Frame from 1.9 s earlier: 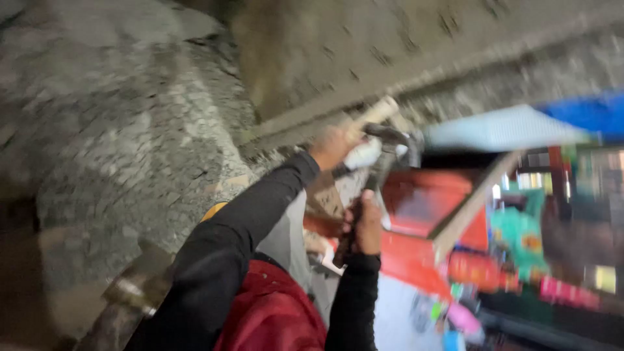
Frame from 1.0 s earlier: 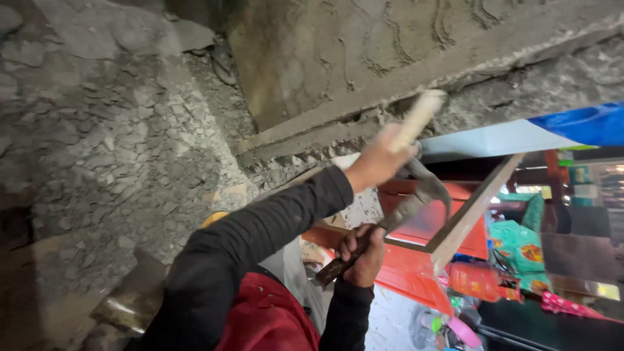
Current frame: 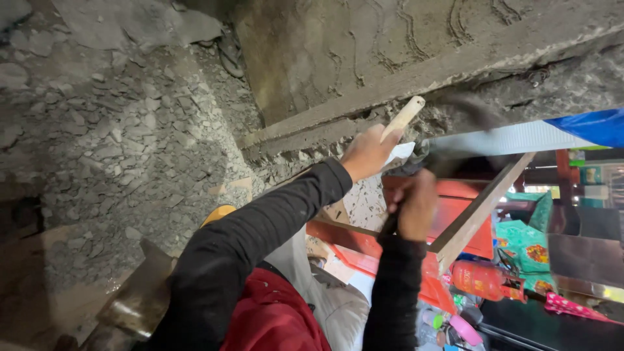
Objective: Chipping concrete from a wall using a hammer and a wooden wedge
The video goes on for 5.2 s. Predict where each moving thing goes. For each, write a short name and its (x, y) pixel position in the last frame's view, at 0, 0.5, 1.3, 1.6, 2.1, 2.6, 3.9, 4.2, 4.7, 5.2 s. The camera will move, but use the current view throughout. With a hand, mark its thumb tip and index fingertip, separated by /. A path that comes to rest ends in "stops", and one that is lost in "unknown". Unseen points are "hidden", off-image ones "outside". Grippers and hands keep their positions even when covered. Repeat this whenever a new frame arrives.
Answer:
claw hammer with dark handle: (429, 161) (415, 158) (494, 226) (495, 226) (462, 209) (447, 203) (387, 191) (342, 216) (362, 214) (493, 207)
pale wooden wedge: (403, 119) (392, 120) (387, 131) (389, 136) (386, 134) (386, 132) (368, 136) (377, 128) (392, 128) (391, 116)
left hand: (401, 135)/(385, 145) (396, 134)/(383, 146) (380, 146)/(366, 157) (381, 150)/(365, 159) (381, 149)/(363, 156) (380, 144)/(359, 155) (345, 153)/(358, 149) (361, 138)/(355, 127) (378, 148)/(363, 147) (386, 136)/(372, 145)
right hand: (423, 172)/(399, 192) (405, 170)/(384, 197) (469, 246)/(429, 235) (462, 241)/(428, 230) (455, 224)/(415, 218) (442, 218)/(405, 212) (387, 201)/(360, 222) (343, 220)/(324, 238) (363, 225)/(338, 233) (448, 221)/(433, 221)

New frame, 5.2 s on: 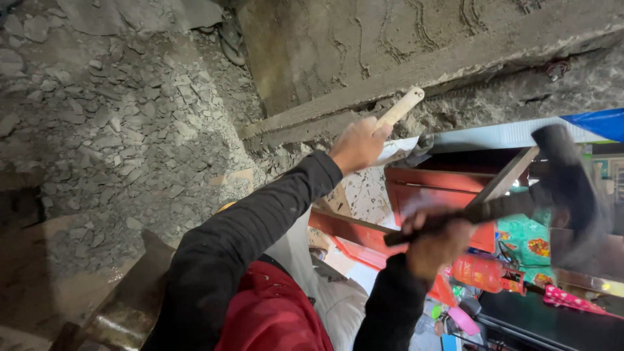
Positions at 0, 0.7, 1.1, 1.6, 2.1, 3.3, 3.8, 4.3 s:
claw hammer with dark handle: (507, 207) (429, 159) (340, 228) (361, 225) (417, 189) (378, 209) (347, 180) (357, 178)
pale wooden wedge: (400, 109) (395, 102) (358, 135) (393, 126) (391, 124) (360, 140) (363, 140) (369, 138)
left hand: (394, 130)/(379, 139) (381, 122)/(372, 114) (350, 152)/(342, 150) (378, 143)/(361, 147) (377, 141)/(366, 143) (349, 148)/(345, 147) (353, 151)/(343, 153) (357, 152)/(343, 158)
right hand: (458, 221)/(442, 220) (431, 168)/(399, 197) (341, 231)/(327, 247) (362, 237)/(340, 245) (404, 190)/(391, 195) (353, 208)/(354, 218) (324, 181)/(322, 194) (334, 181)/(329, 196)

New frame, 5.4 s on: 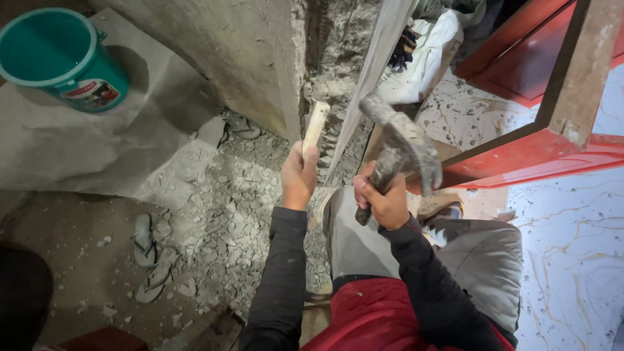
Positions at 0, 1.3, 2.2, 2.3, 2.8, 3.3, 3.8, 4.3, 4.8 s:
claw hammer with dark handle: (388, 164) (352, 165) (375, 156) (374, 156) (370, 158) (392, 135) (369, 154) (391, 125) (348, 75)
pale wooden wedge: (315, 128) (301, 154) (319, 116) (318, 116) (325, 106) (321, 99) (318, 97) (293, 93) (296, 86)
left hand: (316, 146)/(314, 156) (301, 171)/(304, 174) (320, 136)/(320, 138) (318, 136)/(317, 134) (327, 144)/(327, 133) (315, 124)/(313, 118) (313, 116)/(318, 129) (283, 111)/(305, 129) (294, 100)/(300, 120)
right hand: (358, 177)/(361, 187) (351, 164)/(347, 193) (385, 164)/(362, 186) (380, 166)/(360, 186) (381, 174)/(364, 179) (401, 146)/(375, 164) (375, 155)/(363, 175) (392, 148)/(388, 147) (361, 111)/(374, 81)

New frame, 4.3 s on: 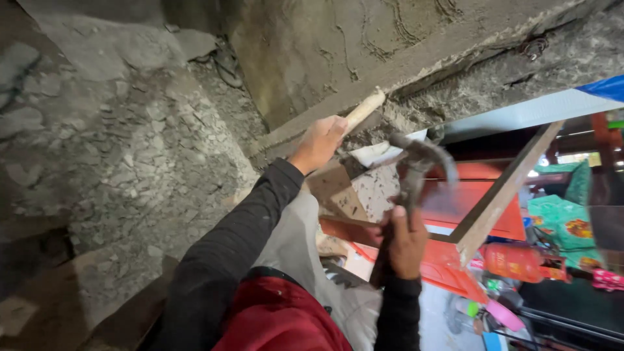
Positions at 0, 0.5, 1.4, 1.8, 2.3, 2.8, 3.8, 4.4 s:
claw hammer with dark handle: (410, 190) (455, 142) (426, 104) (427, 110) (418, 115) (420, 104) (398, 134) (451, 155)
pale wooden wedge: (361, 111) (363, 107) (365, 111) (367, 111) (357, 102) (357, 104) (336, 119) (369, 107)
left hand: (344, 116)/(341, 143) (351, 115)/(341, 132) (353, 117)/(348, 137) (355, 118)/(348, 133) (348, 116)/(338, 129) (346, 117)/(336, 126) (328, 139)/(325, 130) (359, 117)/(347, 124)
right hand: (401, 207)/(393, 204) (448, 172)/(466, 159) (418, 132)/(447, 143) (418, 135)/(447, 141) (419, 137)/(444, 146) (411, 126)/(440, 135) (396, 154)/(417, 162) (450, 171)/(442, 187)

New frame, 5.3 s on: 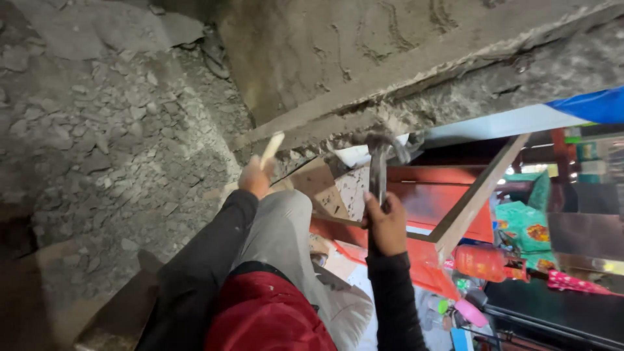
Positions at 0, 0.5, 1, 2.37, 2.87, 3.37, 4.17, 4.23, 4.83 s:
claw hammer with dark handle: (378, 177) (347, 273) (353, 275) (270, 291) (256, 265) (283, 252) hidden hidden hidden
pale wooden wedge: (271, 149) (249, 189) (220, 219) hidden (230, 229) (254, 224) (250, 237) (257, 240) (255, 229)
left hand: (273, 159)/(264, 168) (253, 202)/(247, 206) (238, 229)/(221, 231) unknown
right hand: (366, 196)/(369, 204) (343, 269)/(340, 278) (359, 263)/(357, 266) (278, 279)/(278, 279) (262, 255)/(256, 251) (294, 241)/(290, 239) unknown

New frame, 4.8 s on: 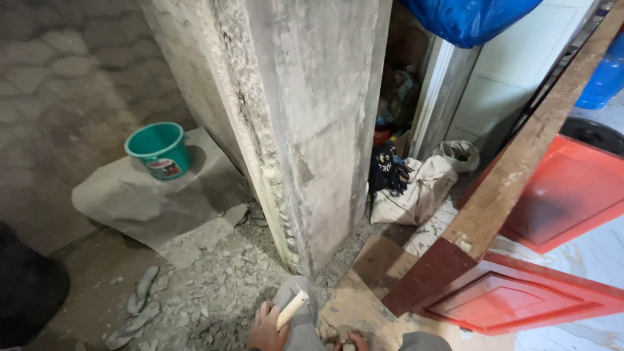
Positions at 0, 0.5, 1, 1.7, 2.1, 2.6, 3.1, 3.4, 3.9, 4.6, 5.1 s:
claw hammer with dark handle: hidden (344, 344) (349, 349) outside outside outside (332, 312) (328, 311) (365, 300) (352, 265) (324, 280)
pale wooden wedge: (292, 308) (288, 295) (291, 159) (292, 194) (295, 218) (222, 323) (284, 250) (280, 229) (289, 260) (288, 242) (292, 241)
left hand: (286, 324)/(280, 312) (280, 307)/(276, 293) (274, 142)/(293, 125) (280, 185)/(288, 166) (283, 209)/(286, 195) (234, 331)/(226, 340) (281, 265)/(276, 254) (278, 239)/(272, 232) (286, 274)/(281, 270) (286, 253)/(283, 247) (289, 250)/(284, 257)

